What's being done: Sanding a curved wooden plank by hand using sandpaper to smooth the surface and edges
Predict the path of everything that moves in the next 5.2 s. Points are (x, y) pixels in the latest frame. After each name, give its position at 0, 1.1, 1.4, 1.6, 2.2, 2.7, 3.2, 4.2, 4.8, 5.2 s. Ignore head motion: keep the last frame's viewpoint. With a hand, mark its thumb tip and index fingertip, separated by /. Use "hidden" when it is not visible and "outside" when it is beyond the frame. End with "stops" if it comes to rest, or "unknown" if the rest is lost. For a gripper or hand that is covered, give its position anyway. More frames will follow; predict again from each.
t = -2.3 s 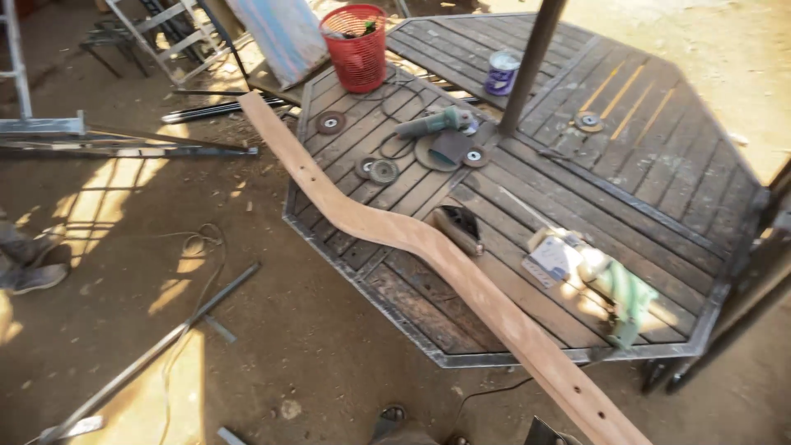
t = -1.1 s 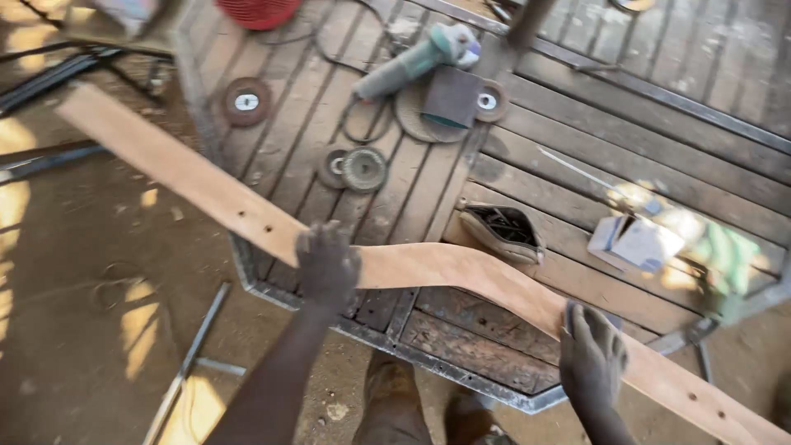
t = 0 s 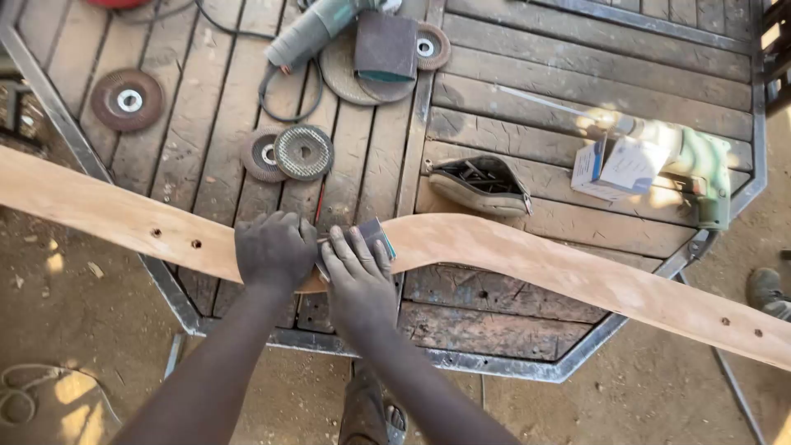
curved wooden plank: (414, 241) (416, 261) (440, 248) (406, 265) (408, 264) (411, 265) (406, 267) (383, 277) (514, 288) (514, 286)
folded sandpaper piece: (365, 245) (653, 282) (407, 267) (475, 267) (564, 273) (508, 246) (646, 303) (433, 267) (540, 264) (467, 305)
left hand: (303, 223)/(291, 233) (324, 256)/(306, 263) (315, 265)/(305, 278) (313, 268)/(305, 279) (311, 270)/(306, 278) (315, 269)/(308, 277) (315, 267)/(307, 271) (363, 315)/(334, 276) (515, 316)/(498, 294) (345, 267)/(315, 255)
right hand: (339, 275)/(335, 240) (629, 283)/(634, 263) (397, 292)/(390, 263) (453, 283)/(450, 257) (515, 257)/(514, 242) (490, 244)/(491, 244) (608, 300)/(607, 275) (413, 295)/(409, 267) (521, 294)/(514, 268) (446, 321)/(444, 297)

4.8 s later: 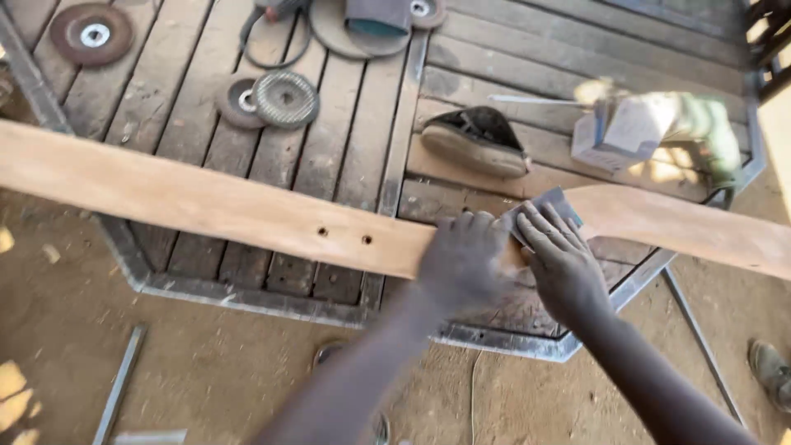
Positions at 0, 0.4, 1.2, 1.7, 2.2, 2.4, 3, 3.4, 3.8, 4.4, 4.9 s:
curved wooden plank: (513, 251) (516, 254) (549, 232) (493, 268) (414, 294) (401, 284) (350, 274) (343, 265) (316, 256) (408, 282) (510, 275)
folded sandpaper piece: (544, 215) (462, 257) (502, 243) (374, 271) (325, 281) (378, 281) (174, 246) (21, 226) (378, 277) (330, 282) outside
left hand: (517, 267)/(497, 245) (325, 212)/(293, 200) (327, 214)/(303, 226) (323, 232)/(304, 235) (266, 227)/(263, 239) (91, 200)/(78, 212) outside/(25, 198) outside/(31, 209) outside/(13, 218) outside/(29, 224) outside/(18, 227)
right hand: (522, 252)/(515, 221) (437, 276)/(436, 247) (475, 273)/(468, 234) (369, 318)/(355, 275) (309, 307)/(298, 267) (368, 298)/(355, 271) (162, 274)/(133, 255) (8, 281)/outside (351, 286)/(363, 254) (314, 320)/(296, 279) outside

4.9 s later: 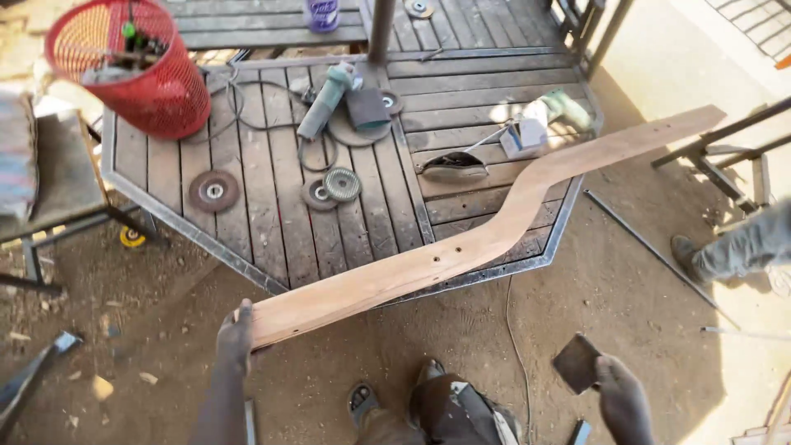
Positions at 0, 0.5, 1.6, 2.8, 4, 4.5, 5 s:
curved wooden plank: (513, 222) (509, 192) (461, 168) (498, 152) (528, 141) (500, 160) (506, 158)
folded sandpaper piece: (577, 363) hidden (429, 162) (473, 153) (502, 144) (516, 145) (526, 139)
left hand: (247, 295)/(251, 307) (248, 283)/(247, 305) (229, 244)/(216, 271) (361, 180)/(354, 198) (430, 209)/(411, 182) (429, 211)/(409, 184) (485, 193)/(462, 167)
right hand: (599, 355)/(588, 366) (519, 208)/(512, 188) (414, 184)/(410, 167) (462, 175)/(461, 157) (493, 168)/(481, 151) (514, 158)/(506, 148) (522, 148)/(516, 144)

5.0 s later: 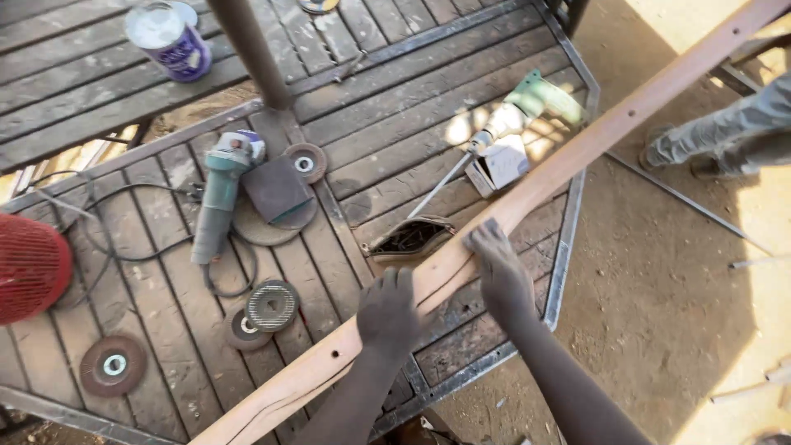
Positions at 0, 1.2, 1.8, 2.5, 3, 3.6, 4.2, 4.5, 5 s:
curved wooden plank: (463, 253) (488, 237) (484, 237) (480, 233) (485, 233) (487, 237) (479, 245) (480, 231) (474, 240)
folded sandpaper piece: (484, 232) (523, 223) (508, 243) (505, 230) (514, 226) (528, 216) (510, 230) (517, 191) (502, 203)
left hand: (445, 312)/(406, 283) (453, 305)/(428, 264) (440, 292)/(427, 266) (445, 298)/(429, 263) (455, 304)/(427, 272) (456, 303)/(426, 265) (454, 303)/(424, 266) (456, 300)/(425, 272) (455, 300)/(422, 266)
right hand: (481, 250)/(472, 238) (523, 235)/(509, 225) (502, 251)/(496, 232) (501, 256)/(499, 228) (512, 248)/(505, 226) (515, 229)/(511, 209) (498, 248)/(489, 223) (514, 219)/(500, 201) (505, 224)/(497, 198)

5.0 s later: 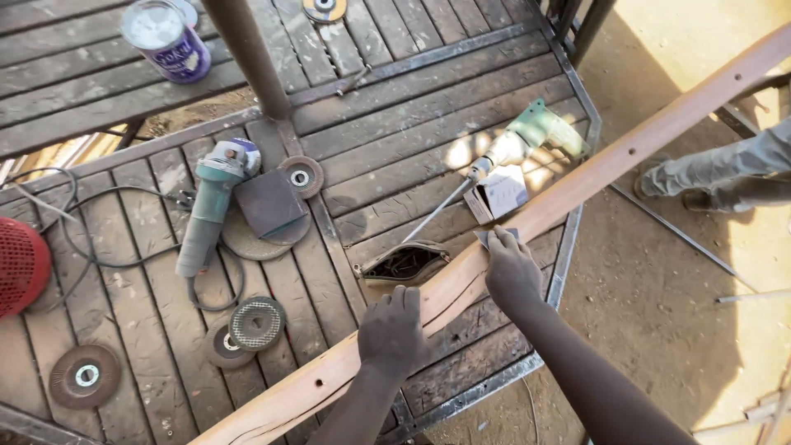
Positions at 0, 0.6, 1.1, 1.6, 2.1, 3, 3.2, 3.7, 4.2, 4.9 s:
curved wooden plank: (467, 274) (472, 271) (467, 274) (454, 279) (459, 284) (464, 292) (473, 279) (463, 289) (470, 292) (458, 296)
folded sandpaper piece: (498, 237) (503, 224) (504, 235) (501, 235) (504, 235) (490, 260) (526, 227) (490, 260) (525, 247) (504, 249)
left hand: (443, 334)/(412, 298) (447, 338)/(413, 299) (414, 315)/(413, 300) (445, 338)/(411, 300) (423, 321)/(413, 302) (404, 311)/(396, 319) (402, 307)/(397, 319) (400, 310)/(395, 320) stops
right hand: (499, 259)/(493, 232) (499, 235)/(498, 225) (503, 249)/(498, 232) (502, 253)/(500, 233) (505, 250)/(499, 240) (502, 279)/(483, 262) (531, 263)/(500, 240) (512, 287)/(480, 264) (513, 273)/(510, 241) (517, 289)/(485, 267)

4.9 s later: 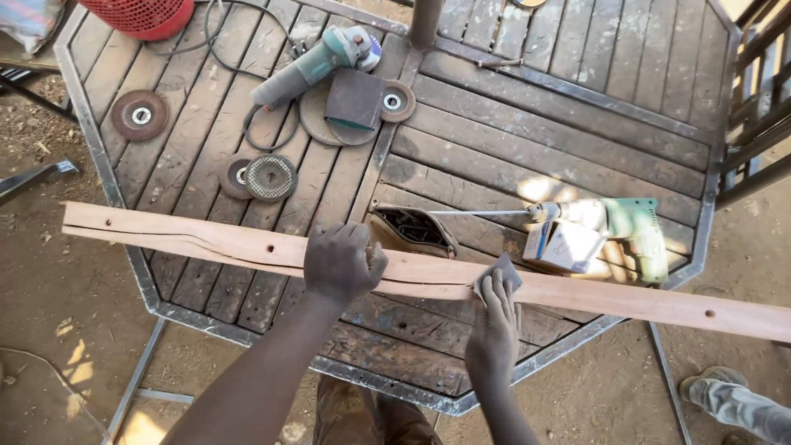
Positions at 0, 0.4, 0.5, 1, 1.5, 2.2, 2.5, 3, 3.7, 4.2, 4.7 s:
curved wooden plank: (426, 277) (433, 281) (414, 280) (421, 276) (424, 276) (429, 266) (433, 271) (450, 284) (375, 285) (387, 264) (431, 277)
folded sandpaper piece: (499, 277) (497, 269) (459, 259) (456, 265) (533, 285) (507, 291) (520, 289) (398, 275) (398, 263) (410, 266) (461, 268)
left hand: (371, 250)/(360, 256) (372, 249)/(361, 255) (375, 251)/(362, 254) (375, 250)/(364, 251) (372, 250)/(362, 257) (378, 228)/(365, 242) (374, 238)/(368, 244) (369, 249)/(360, 255) (364, 248)/(356, 246) (344, 253)/(305, 289) (316, 248)/(327, 267)
right hand: (482, 320)/(471, 278) (468, 291)/(462, 264) (435, 283)/(439, 256) (463, 313)/(453, 274) (503, 316)/(524, 287) (484, 330)/(481, 293) (502, 322)/(495, 297) (381, 324)/(391, 320) (388, 288)/(399, 242) (404, 279)/(400, 230) (441, 265)/(428, 239)

